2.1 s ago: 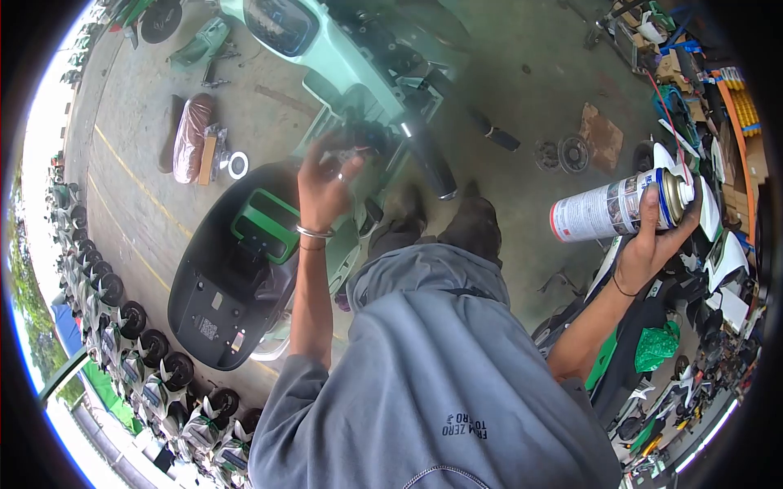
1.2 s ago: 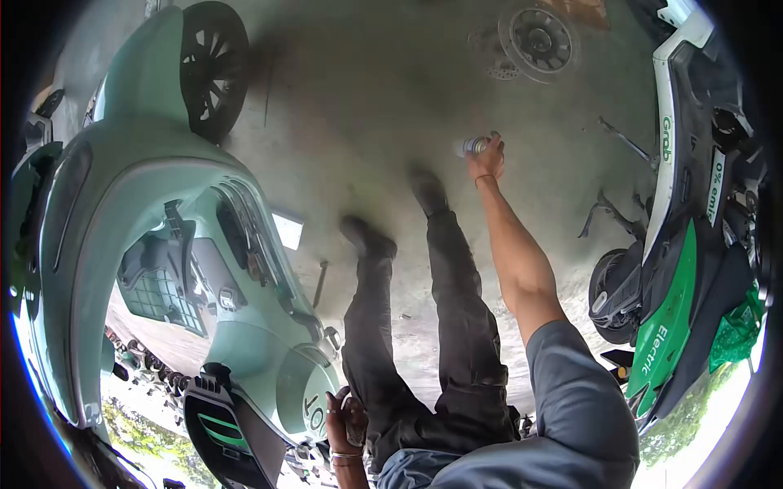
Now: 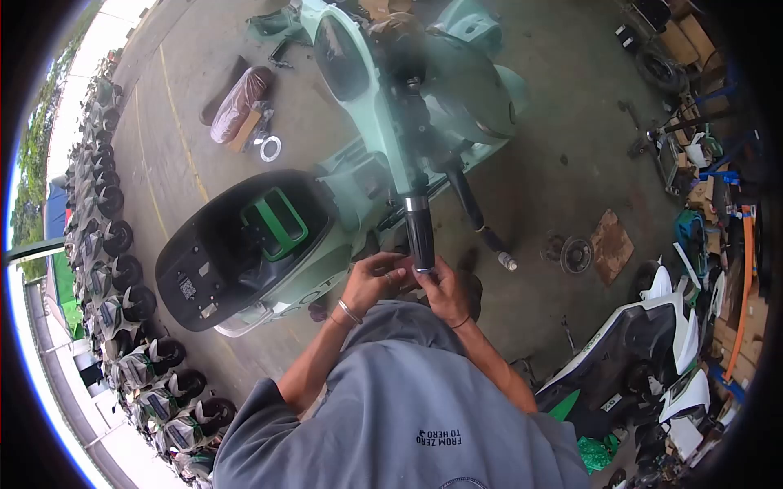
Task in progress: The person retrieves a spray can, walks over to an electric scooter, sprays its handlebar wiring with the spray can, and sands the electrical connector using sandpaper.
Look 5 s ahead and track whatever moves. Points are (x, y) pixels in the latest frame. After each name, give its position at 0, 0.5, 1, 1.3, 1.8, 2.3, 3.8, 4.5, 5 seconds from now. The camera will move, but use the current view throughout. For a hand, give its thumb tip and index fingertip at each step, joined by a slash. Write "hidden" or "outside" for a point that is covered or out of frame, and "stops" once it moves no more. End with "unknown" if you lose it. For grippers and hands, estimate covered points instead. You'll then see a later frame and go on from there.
reddish-brown sandpaper piece: hidden (359, 234) (367, 222) (399, 239) (407, 244) (414, 245) (409, 260) (416, 234) (456, 255)
black wired electrical connector: (403, 192) (403, 192) (403, 192) (403, 192) (403, 192) (403, 192) (366, 199) (381, 198) (383, 186)
left hand: (405, 272)/(406, 261) (346, 217)/(359, 211) (354, 215)/(359, 217) (400, 163)/(392, 147) (425, 152)/(424, 146) (424, 137)/(432, 138) (334, 210)/(379, 165) (339, 174)/(383, 157) (327, 158)/(373, 153)
right hand: (415, 273)/(416, 259) (354, 244)/(361, 224) (359, 225)/(366, 216) (390, 237)/(400, 233) (405, 242)/(416, 240) (409, 243)/(421, 241) (408, 265)/(427, 239) (415, 245)/(452, 218) (468, 242)/(494, 221)

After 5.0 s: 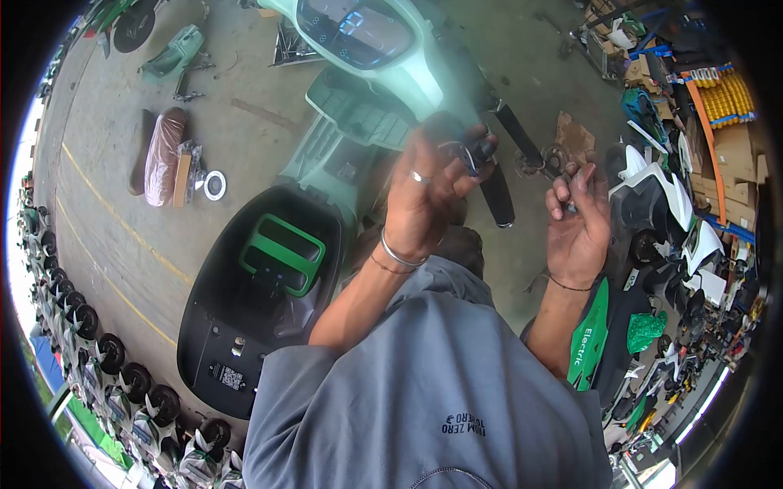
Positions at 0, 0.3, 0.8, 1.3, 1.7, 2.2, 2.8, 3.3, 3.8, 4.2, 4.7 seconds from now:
reddish-brown sandpaper piece: (569, 196) (584, 188) (598, 188) (601, 173) (537, 172) (533, 158) (529, 157) (515, 164) (548, 132) (551, 160) (544, 169)
left hand: (414, 136)/(453, 118) (403, 133)/(445, 114) (412, 134)/(448, 118) (437, 140)/(454, 116) (445, 149)/(459, 119) (451, 155)/(459, 121) (435, 160)/(459, 122) (457, 155)/(462, 122) (466, 153)/(466, 123) (472, 151)/(470, 123) (464, 156)/(465, 122)
right hand: (582, 180)/(587, 155) (595, 180)/(589, 161) (604, 184)/(604, 178) (613, 175)/(614, 151) (519, 185)/(527, 163) (519, 163)/(528, 143) (522, 164)/(529, 145) (501, 170)/(506, 154) (542, 150)/(558, 110) (519, 160)/(538, 123) (516, 159)/(539, 130)

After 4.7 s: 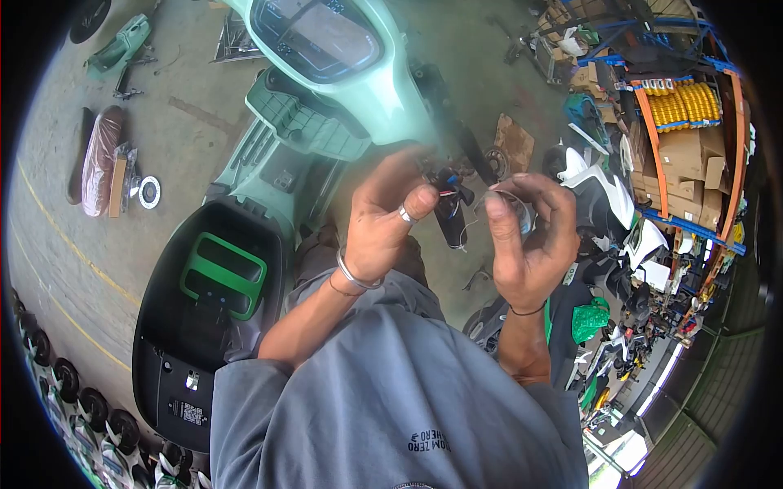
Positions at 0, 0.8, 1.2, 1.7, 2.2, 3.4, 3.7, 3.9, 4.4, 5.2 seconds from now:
reddish-brown sandpaper piece: (516, 213) (499, 217) (526, 235) (513, 225) (499, 201) (462, 200) (465, 205) (465, 207) (464, 206) (453, 218)
left hand: (432, 195)/(426, 148) (414, 180)/(418, 143) (420, 188)/(411, 145) (429, 192)/(418, 152) (428, 191)/(421, 152) (426, 188)/(419, 153) (427, 191)/(419, 155) (431, 194)/(421, 155) (437, 197)/(426, 155) (443, 208)/(430, 159)
right hand: (488, 200)/(514, 171) (513, 223)/(525, 177) (543, 236)/(544, 195) (497, 223)/(498, 195) (506, 200)/(513, 168) (469, 207)/(470, 194) (469, 213)/(472, 197) (468, 218)/(470, 200) (468, 218)/(472, 202) (457, 233)/(466, 210)

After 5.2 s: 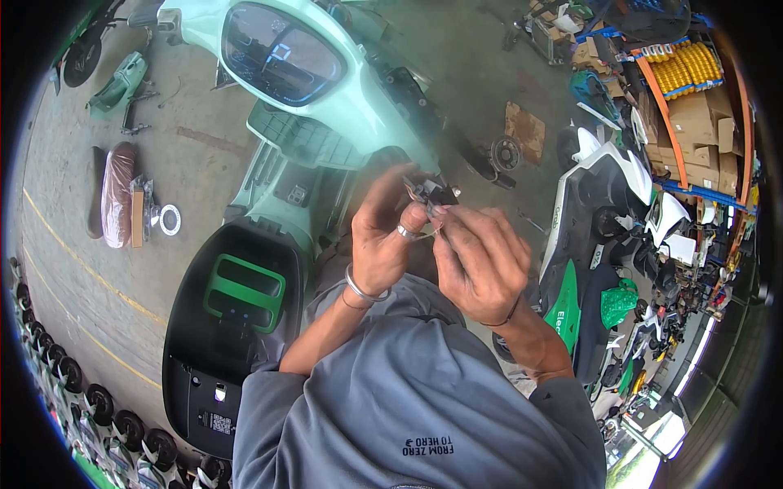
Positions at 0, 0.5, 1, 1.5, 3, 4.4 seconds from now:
reddish-brown sandpaper piece: (437, 220) (431, 224) (436, 224) (445, 217) (461, 231) (439, 223)
left hand: (427, 211)/(411, 163) (423, 221)/(409, 174) (431, 225)/(412, 174) (440, 227)/(420, 169) (440, 221)/(427, 171) (438, 231)/(410, 168)
right hand: (444, 234)/(447, 210) (443, 241)/(446, 219) (450, 240)/(452, 219) (449, 225)/(457, 212) (455, 239)/(464, 227) (450, 238)/(453, 212)

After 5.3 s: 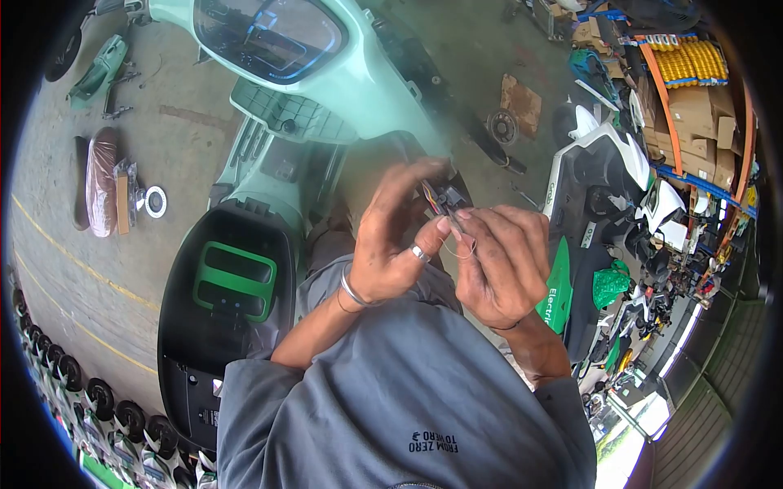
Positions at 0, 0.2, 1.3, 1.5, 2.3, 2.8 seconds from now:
reddish-brown sandpaper piece: (460, 232) (466, 230) (455, 242) (449, 229) (440, 233) (440, 234)
left hand: (448, 225)/(438, 166) (448, 225)/(438, 166) (447, 228)/(440, 169) (447, 242)/(430, 165) (446, 233)/(429, 167) (447, 235)/(429, 168)
right hand: (464, 232)/(467, 211) (469, 228)/(471, 208) (456, 241)/(463, 221) (465, 252)/(455, 231) (463, 263)/(467, 230) (459, 266)/(464, 236)

